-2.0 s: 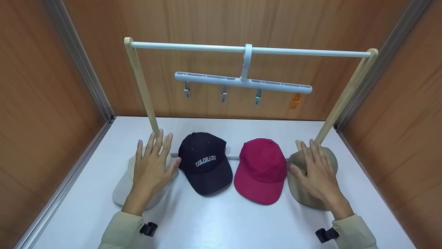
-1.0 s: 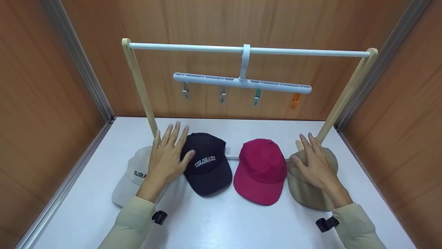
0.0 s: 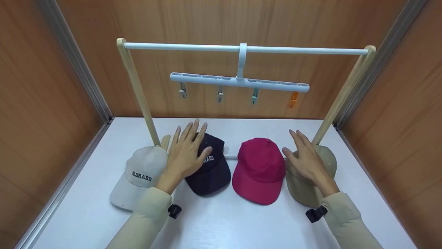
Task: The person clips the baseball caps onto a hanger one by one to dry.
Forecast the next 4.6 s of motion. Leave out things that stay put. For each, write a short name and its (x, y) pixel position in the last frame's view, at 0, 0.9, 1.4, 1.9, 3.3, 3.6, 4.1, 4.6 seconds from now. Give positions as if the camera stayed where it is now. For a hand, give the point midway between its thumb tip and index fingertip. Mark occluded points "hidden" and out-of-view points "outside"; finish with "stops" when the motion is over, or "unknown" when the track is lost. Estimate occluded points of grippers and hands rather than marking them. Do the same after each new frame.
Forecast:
left hand: (205, 136) (226, 138) (232, 140) (235, 141) (236, 143) (236, 143) (237, 143) (243, 142)
right hand: (284, 139) (282, 141) (281, 142) (278, 144) (273, 148) (272, 148) (269, 148) (264, 147)

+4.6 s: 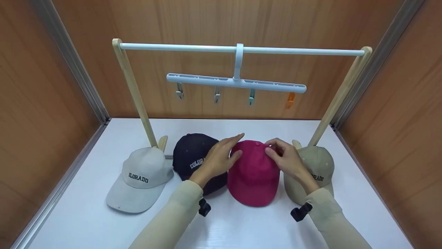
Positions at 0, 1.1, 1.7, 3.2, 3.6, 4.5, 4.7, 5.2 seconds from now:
red baseball cap: (253, 172) (255, 173) (260, 172) (274, 156) (276, 154) (280, 146) (281, 146) (285, 143)
left hand: (240, 143) (246, 146) (249, 145) (268, 133) (271, 129) (274, 120) (274, 119) (275, 116)
right hand: (262, 148) (262, 148) (268, 146) (289, 135) (292, 132) (295, 123) (294, 120) (296, 116)

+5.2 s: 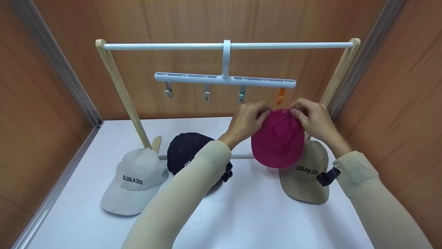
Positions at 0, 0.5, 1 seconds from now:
left hand: (267, 112) (270, 106) (278, 92)

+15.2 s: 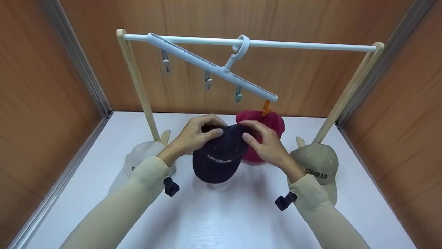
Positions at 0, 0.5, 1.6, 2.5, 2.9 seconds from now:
navy Colorado baseball cap: (219, 153) (221, 153) (226, 149) (226, 141) (224, 138)
left hand: (221, 129) (222, 127) (221, 124) (221, 114) (220, 112)
right hand: (238, 130) (239, 131) (239, 126) (239, 116) (238, 113)

